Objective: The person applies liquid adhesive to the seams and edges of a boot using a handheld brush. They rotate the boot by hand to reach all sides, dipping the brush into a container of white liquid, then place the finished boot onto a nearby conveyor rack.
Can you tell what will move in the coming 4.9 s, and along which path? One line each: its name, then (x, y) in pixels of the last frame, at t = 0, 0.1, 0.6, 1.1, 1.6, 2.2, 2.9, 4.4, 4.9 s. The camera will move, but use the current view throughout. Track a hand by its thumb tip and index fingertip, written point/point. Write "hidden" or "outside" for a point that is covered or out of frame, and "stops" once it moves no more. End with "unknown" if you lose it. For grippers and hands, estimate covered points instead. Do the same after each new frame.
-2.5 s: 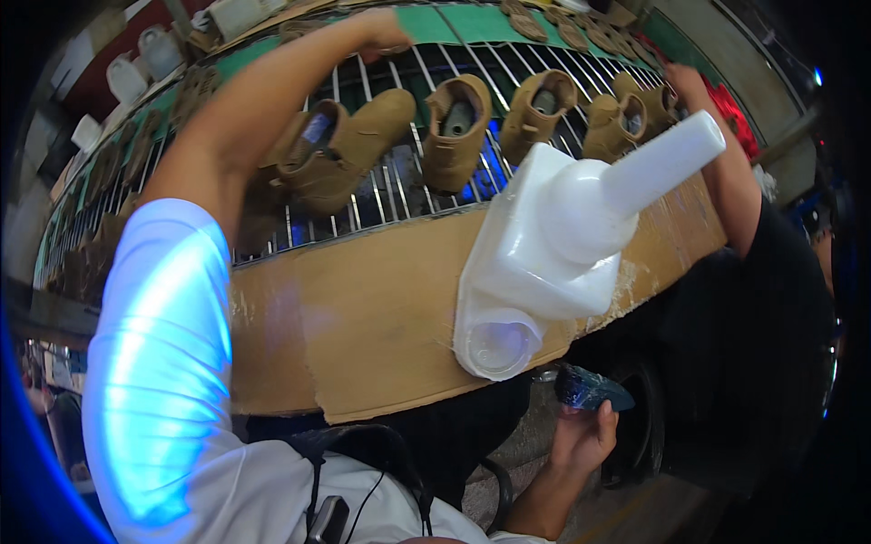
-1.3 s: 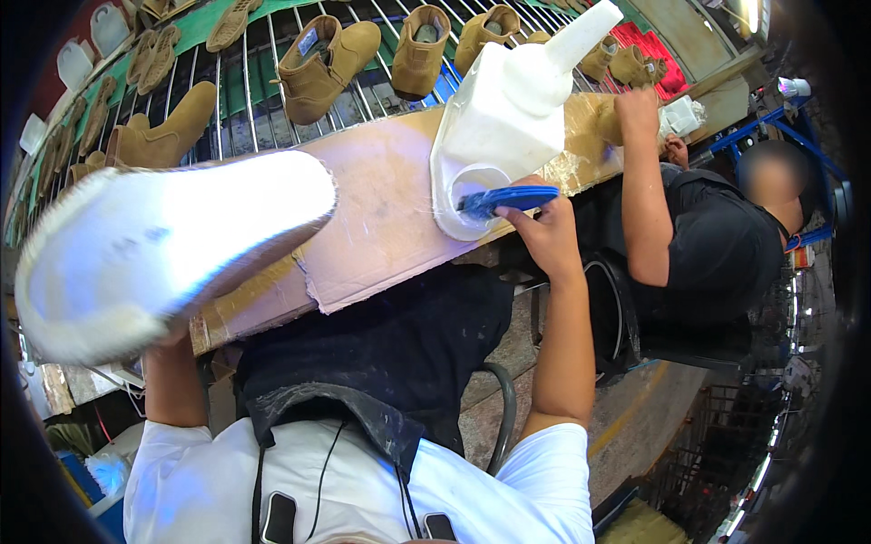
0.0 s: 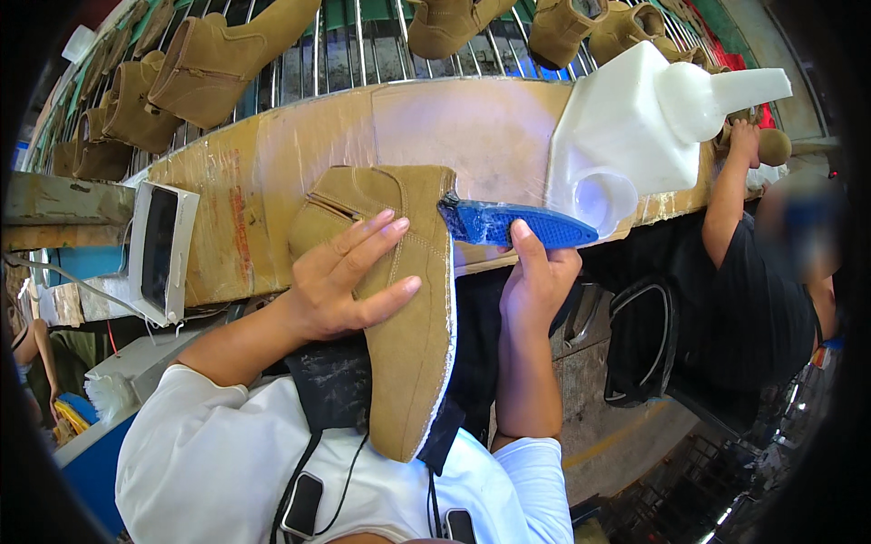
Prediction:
blue glue brush: (520, 224) (519, 231) (517, 275) (531, 290) (559, 428) (609, 440) (627, 410) (623, 243) (640, 199)
tan suede ankle boot: (395, 292) (393, 292) (396, 293) (397, 293) (406, 298) (433, 293) (463, 284) (412, 239) (449, 274)
left hand: (393, 284)/(415, 280) (393, 285)/(415, 281) (395, 283)/(418, 275) (394, 282)/(417, 271) (401, 284)/(438, 260) (405, 262)/(459, 218) (422, 254)/(474, 191) (397, 283)/(409, 181) (412, 346)/(452, 218)
right hand: (518, 226)/(518, 222) (518, 237)/(519, 229) (513, 285)/(515, 271) (528, 304)/(532, 282) (544, 437)/(559, 394) (581, 459)/(613, 419) (650, 451)/(636, 387) (617, 245)/(622, 238) (660, 214)/(659, 187)

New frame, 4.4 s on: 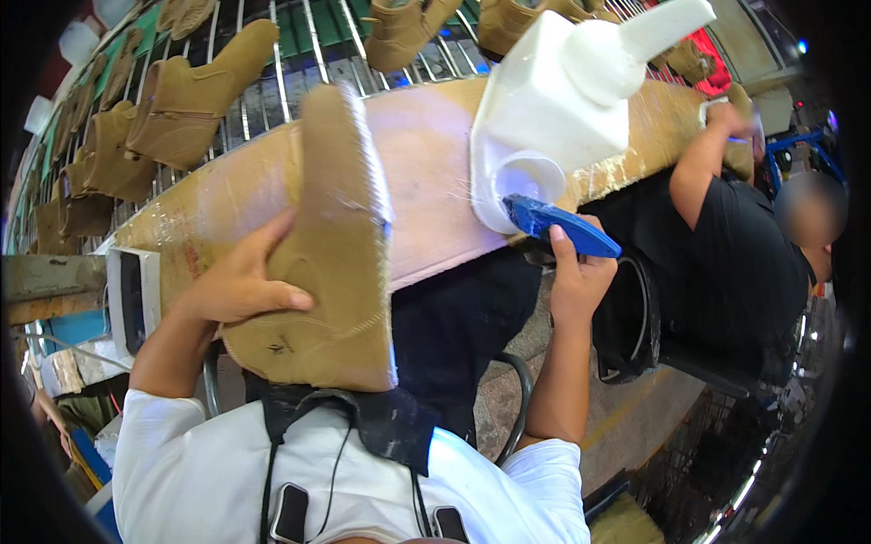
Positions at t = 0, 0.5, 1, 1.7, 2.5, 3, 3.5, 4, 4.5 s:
blue glue brush: (561, 226) (546, 178) (534, 307) (499, 365) (579, 267) (565, 232) (508, 302) (545, 368) (555, 369)
tan suede ankle boot: (331, 265) (370, 291) (362, 273) (356, 274) (353, 280) (336, 277) (339, 280) (335, 288) (331, 292)
left hand: (316, 309)/(325, 209) (345, 366)/(366, 238) (341, 354)/(358, 216) (341, 319)/(364, 200) (338, 277)/(352, 209) (313, 239)/(337, 212) (315, 231)/(346, 210) (295, 200)/(341, 202) (290, 205)/(340, 203)
right hand: (555, 229)/(559, 221) (571, 190)/(569, 160) (550, 342)/(543, 286) (483, 384)/(509, 354) (561, 270)/(578, 251) (554, 239)/(560, 226) (517, 323)/(513, 290) (530, 400)/(561, 346) (548, 414)/(573, 349)

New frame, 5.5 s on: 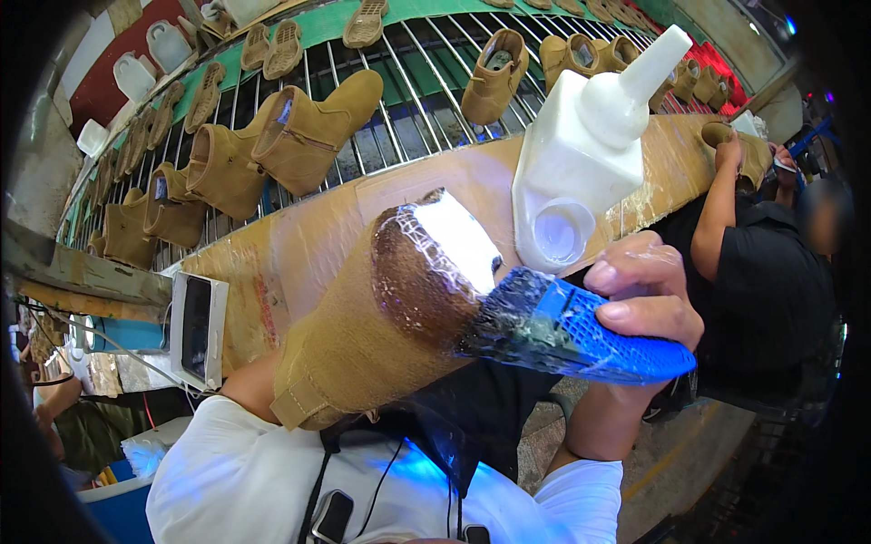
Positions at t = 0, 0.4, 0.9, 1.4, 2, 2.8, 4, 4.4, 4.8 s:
blue glue brush: (578, 333) (597, 265) (642, 292) (630, 281) (634, 283) (610, 231) (600, 238) (568, 266) (493, 234)
tan suede ankle boot: (381, 313) (384, 304) (367, 106) (442, 96) stops
tan suede ankle boot: (229, 166) (229, 166) (229, 166) (229, 166) (229, 166) (276, 144) (383, 206) (396, 341) (400, 344)
tan suede ankle boot: (313, 133) (313, 133) (313, 133) (313, 133) (363, 114) (419, 91) stops
left hand: (420, 279)/(467, 267) (393, 275)/(432, 260) (389, 81)/(380, 80) (414, 23)/(391, 25) (357, 118)/(331, 88) (301, 145)/(285, 98) (390, 279)/(381, 225) (386, 305)/(395, 257) (393, 340)/(408, 308)
right hand: (593, 350)/(594, 313) (616, 289)/(616, 256) (659, 307)/(653, 288) (645, 294)/(640, 275) (657, 302)/(646, 280) (603, 232)/(611, 235) (607, 230)/(601, 236) (586, 254)/(576, 255) (501, 228)/(493, 234)

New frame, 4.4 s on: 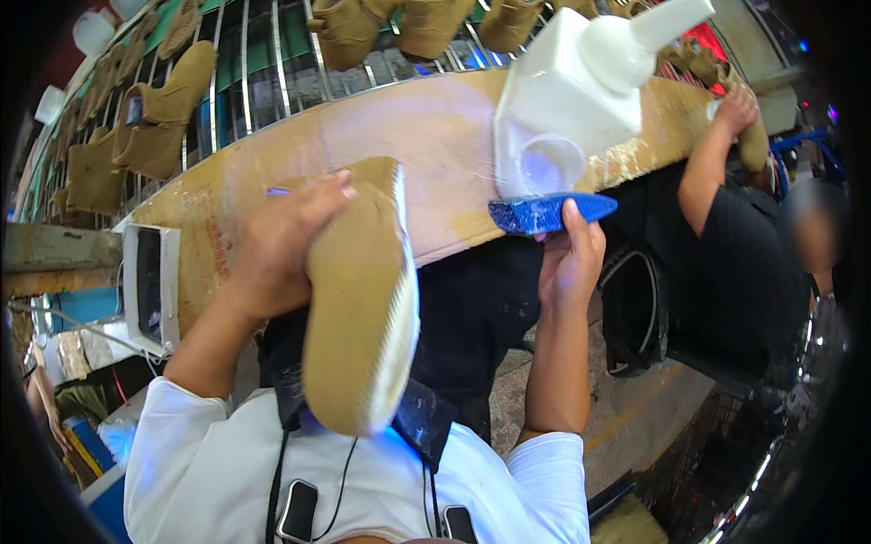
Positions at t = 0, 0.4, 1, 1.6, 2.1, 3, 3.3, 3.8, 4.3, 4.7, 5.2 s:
blue glue brush: (551, 212) (468, 168) (470, 242) (487, 254) (518, 302) (589, 391) (567, 303) (634, 329) (656, 241) (579, 183) (568, 191)
tan suede ankle boot: (354, 292) (358, 295) (359, 292) (359, 292) (366, 297) (389, 288) (404, 279) (450, 253) (462, 146) (349, 133) (387, 251)
left hand: (343, 249)/(352, 193) (352, 288)/(367, 253) (353, 282)/(369, 256) (353, 286)/(371, 249) (349, 276)/(385, 245) (361, 256)/(398, 190) (372, 260)/(405, 179) (388, 243)/(427, 151) (381, 198)/(423, 93) (329, 203)/(318, 111) (371, 309)/(381, 187)
right hand: (572, 201)/(560, 200) (477, 163)/(468, 169) (481, 244)/(478, 222) (492, 264)/(487, 242) (528, 322)/(522, 287) (563, 413)/(574, 381) (585, 347)/(575, 297) (660, 383)/(642, 311) (679, 282)/(667, 227) (581, 190)/(585, 174) (600, 180)/(581, 172)

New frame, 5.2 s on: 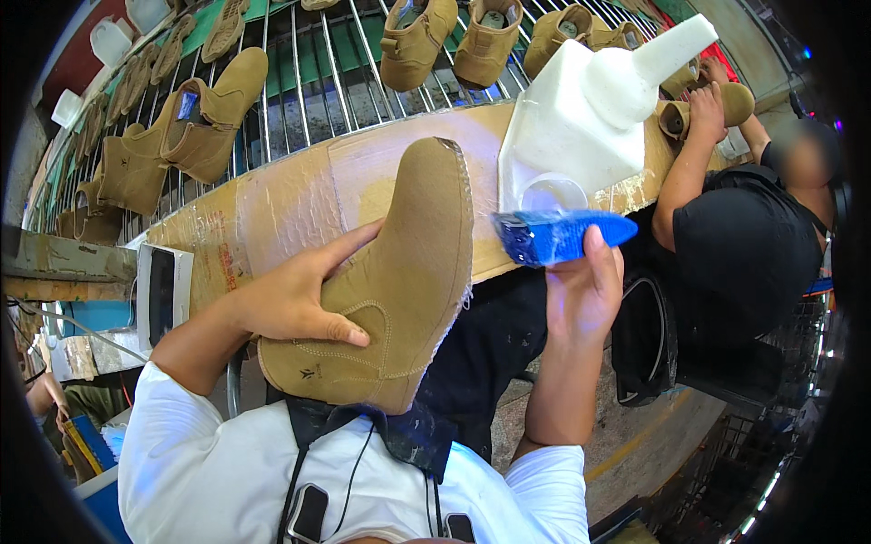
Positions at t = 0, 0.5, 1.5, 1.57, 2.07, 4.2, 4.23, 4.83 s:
blue glue brush: (563, 235) (565, 254) (528, 354) (530, 352) (508, 381) (555, 388) (556, 388) (559, 370)
tan suede ankle boot: (385, 292) (386, 302) (365, 299) (364, 298) (362, 299) (358, 296) (355, 295) hidden
left hand: (369, 347)/(383, 228) (367, 364)/(386, 234) (361, 319)/(386, 207) (363, 317)/(387, 209) (354, 295)/(383, 210) (328, 201)/(376, 206) (326, 202)/(375, 207) unknown
right hand: (595, 225)/(578, 215) (589, 269)/(586, 239) (528, 392)/(537, 348) (531, 386)/(542, 343) (504, 400)/(520, 366) (542, 416)/(572, 374) (541, 416)/(572, 373) (543, 390)/(576, 365)

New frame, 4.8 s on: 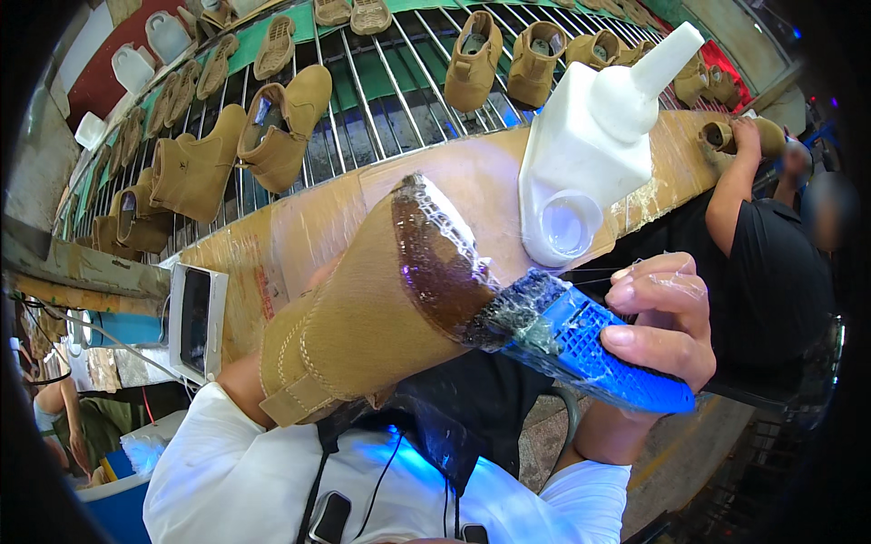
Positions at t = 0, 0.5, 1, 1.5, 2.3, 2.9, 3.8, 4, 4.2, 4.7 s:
blue glue brush: (582, 343) (578, 290) (635, 269) (638, 261) (634, 264) (624, 266) (628, 244) (584, 222) (569, 214) (579, 213)
tan suede ankle boot: hidden hidden (341, 176) (401, 85) (425, 72) stops
tan suede ankle boot: (282, 131) (282, 131) (282, 131) (292, 121) (307, 108) (314, 103) stops
tan suede ankle boot: (195, 171) (195, 171) (195, 171) (195, 171) (195, 171) (196, 160) (226, 159) (206, 129) (216, 147) (381, 245)
right hand: (571, 365)/(597, 333) (590, 300)/(584, 262) (654, 286)/(639, 275) (656, 273)/(643, 264) (643, 274)/(635, 267) (630, 275)/(623, 270) (624, 247)/(626, 241) (576, 228)/(587, 221) (564, 220)/(573, 214) (571, 220)/(581, 215)

